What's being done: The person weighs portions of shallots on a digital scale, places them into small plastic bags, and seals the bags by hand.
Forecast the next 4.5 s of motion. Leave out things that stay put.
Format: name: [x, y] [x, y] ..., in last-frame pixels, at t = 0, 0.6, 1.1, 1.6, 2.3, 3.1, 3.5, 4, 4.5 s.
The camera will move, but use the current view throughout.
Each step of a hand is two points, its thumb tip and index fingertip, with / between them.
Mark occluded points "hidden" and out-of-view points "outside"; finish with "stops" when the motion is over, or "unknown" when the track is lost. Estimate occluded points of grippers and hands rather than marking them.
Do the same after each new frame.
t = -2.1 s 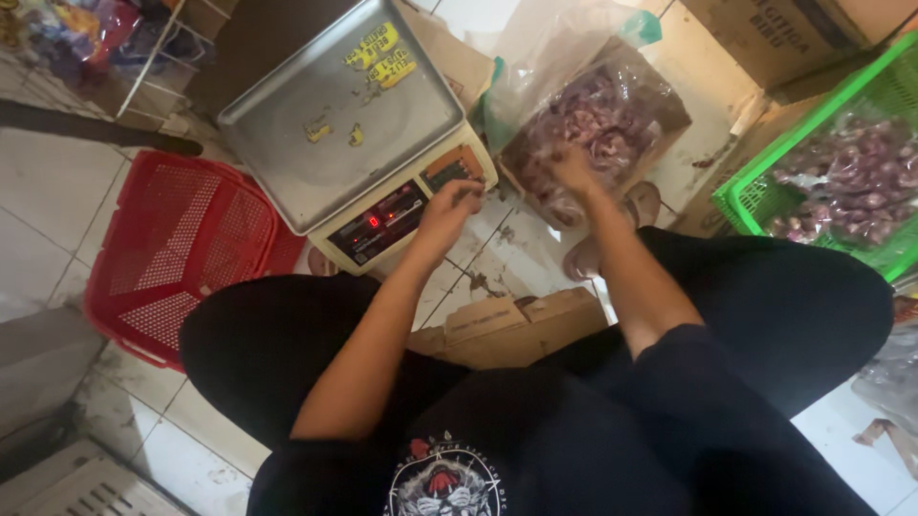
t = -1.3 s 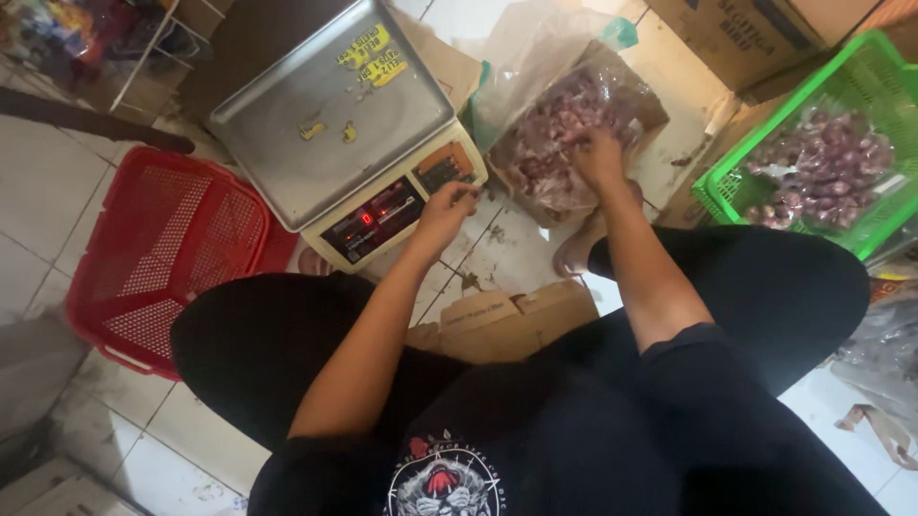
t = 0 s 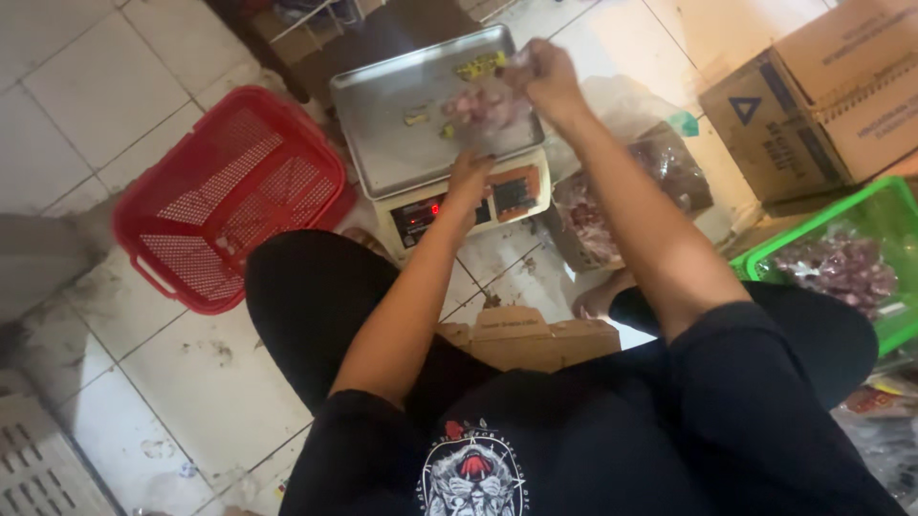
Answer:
small clear bag of shallots: [485, 105] [440, 113] stops
clear plastic bag of shallots: hidden [602, 219] [602, 219] [602, 219] [595, 198] [574, 181] [553, 189] [558, 193] [548, 185]
left hand: [492, 161]/[482, 150] [455, 172]/[430, 156] [494, 170]/[473, 127] [517, 174]/[506, 130] [540, 204]/[543, 185] [551, 167]/[567, 166] [558, 183]/[560, 162] [562, 194]/[564, 166] [554, 177]/[552, 158]
right hand: [507, 73]/[519, 71] [639, 130]/[660, 144] [635, 171]/[648, 167] [667, 183]/[671, 181] [587, 166]/[582, 166] [706, 157]/[701, 156] [593, 193]/[564, 189] [577, 191]/[556, 184] [581, 196]/[557, 196]

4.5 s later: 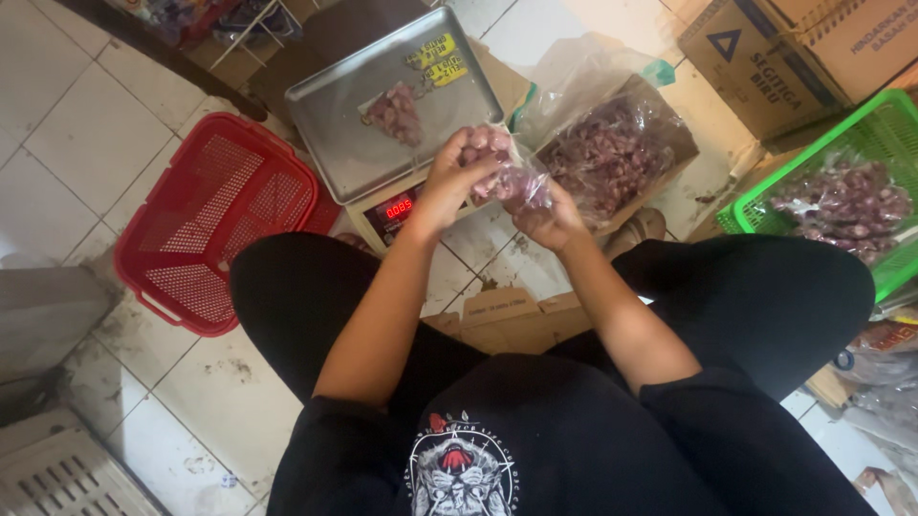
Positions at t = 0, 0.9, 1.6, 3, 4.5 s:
clear plastic bag of shallots: [502, 168] [573, 183] stops
single purple shallot: hidden [608, 154] [607, 180] [437, 152] hidden
left hand: [497, 159]/[493, 141] [499, 166]/[503, 158] [489, 175]/[496, 170] [420, 150]/[410, 147] [456, 160]/[425, 123]
right hand: [537, 174]/[514, 177] [614, 133]/[603, 124] [612, 159]/[610, 160] [437, 130]/[442, 137] [578, 142]/[579, 125]

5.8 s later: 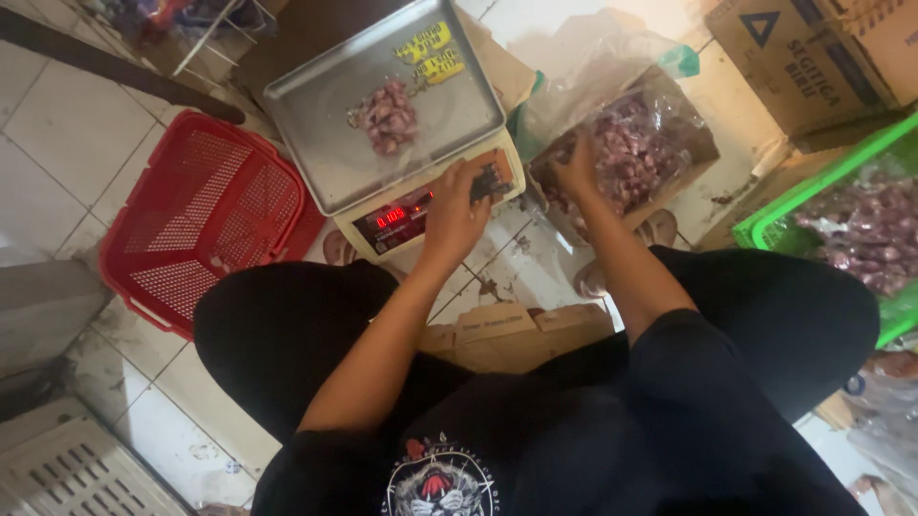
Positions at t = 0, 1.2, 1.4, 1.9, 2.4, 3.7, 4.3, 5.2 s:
clear plastic bag of shallots: [577, 183] [524, 187] [551, 230] [534, 194] [524, 195] [543, 220] [541, 223] [570, 201]
left hand: [488, 200]/[478, 171] [528, 190]/[518, 154] [534, 207]/[540, 198] [513, 186]/[516, 176] [511, 204]/[515, 173] [525, 216]/[524, 172] [518, 224]/[517, 209] [514, 201]/[514, 185]
right hand: [552, 157]/[568, 132] [576, 170]/[579, 161] [658, 146]/[665, 143] [654, 152]/[653, 142] [613, 165]/[608, 144] [542, 210]/[529, 197] [537, 206]/[528, 201] [580, 175]/[583, 164]

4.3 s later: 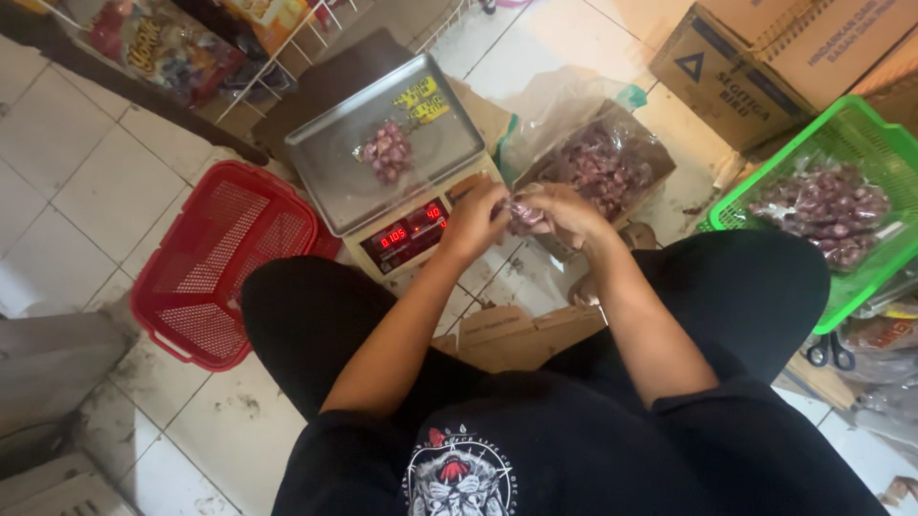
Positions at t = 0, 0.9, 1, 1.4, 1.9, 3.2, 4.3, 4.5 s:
clear plastic bag of shallots: [528, 212] [552, 196] [553, 191] [560, 211] hidden hidden [559, 213] [559, 213]
left hand: [508, 212]/[505, 198] [503, 196]/[502, 182] [487, 185]/[488, 176] [400, 182]/[384, 169] [405, 190]/[391, 182] [395, 184]/[390, 181] [402, 185]/[392, 176] [413, 185]/[400, 173]
right hand: [523, 200]/[515, 198] [557, 171]/[559, 162] [562, 170]/[562, 161] [558, 182]/[552, 174] [483, 218]/[467, 199] [418, 175]/[416, 165] [562, 171]/[555, 169] [572, 168]/[564, 161]

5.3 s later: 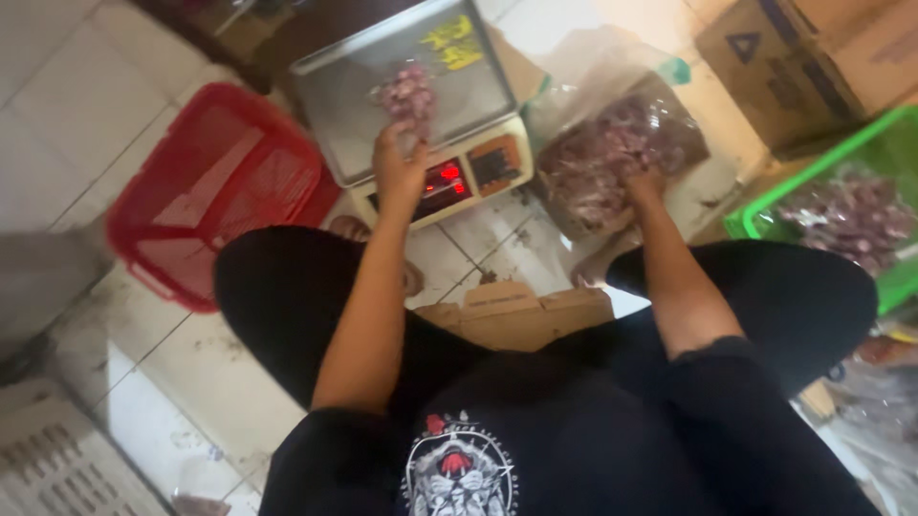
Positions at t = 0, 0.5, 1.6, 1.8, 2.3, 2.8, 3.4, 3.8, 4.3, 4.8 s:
small clear bag of shallots: [406, 97] [406, 104] [514, 214] [503, 225] [515, 238] [522, 193] [523, 152] [521, 190] [526, 183] [538, 187]
left hand: [425, 140]/[401, 120] [416, 141]/[417, 128] [528, 187]/[532, 201] [522, 189]/[526, 195] [542, 237]/[534, 232] [527, 184]/[525, 183] [503, 165]/[507, 155] [511, 176]/[523, 167] [519, 165]/[517, 149] [539, 184]/[534, 174]
right hand: [618, 162]/[631, 146] [486, 184]/[501, 128] [606, 107]/[599, 101] [554, 199]/[528, 182] [575, 227]/[568, 228] [562, 162]/[557, 168] [527, 198]/[521, 190] [540, 176]/[540, 170] [531, 178]/[532, 164] [547, 169]/[543, 159]

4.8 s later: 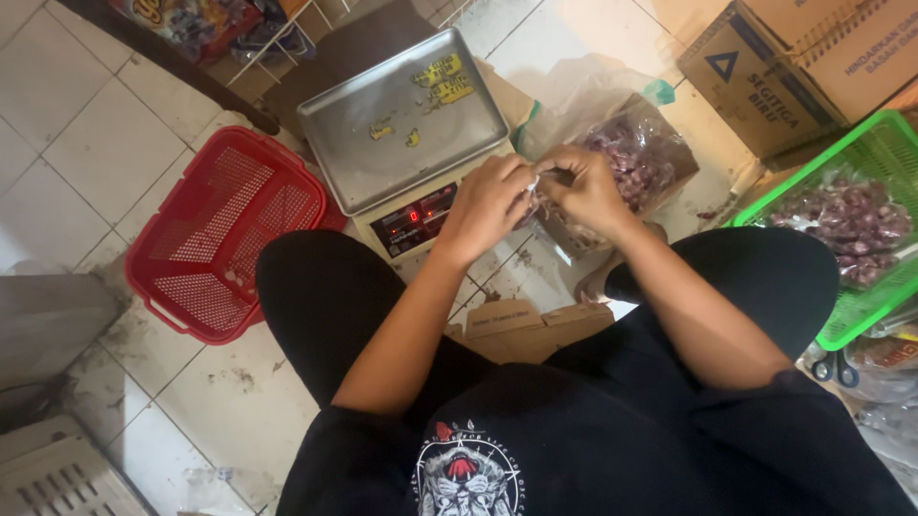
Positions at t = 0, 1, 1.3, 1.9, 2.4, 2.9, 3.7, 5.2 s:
small clear bag of shallots: [534, 196] [530, 204] [527, 202] [532, 199] [519, 193] [514, 191] [497, 260] [817, 263]
left hand: [534, 193]/[528, 183] [520, 185]/[524, 176] [520, 185]/[521, 170] [524, 183]/[529, 166] [516, 176]/[509, 176] [512, 176]/[502, 176] [509, 178]/[518, 185] [523, 212]/[522, 203]
right hand: [541, 180]/[536, 171] [533, 184]/[533, 174] [534, 177]/[539, 171] [536, 174]/[542, 169] [526, 192]/[530, 179] [511, 195]/[508, 184] [511, 235]/[501, 232] [608, 185]/[613, 174]

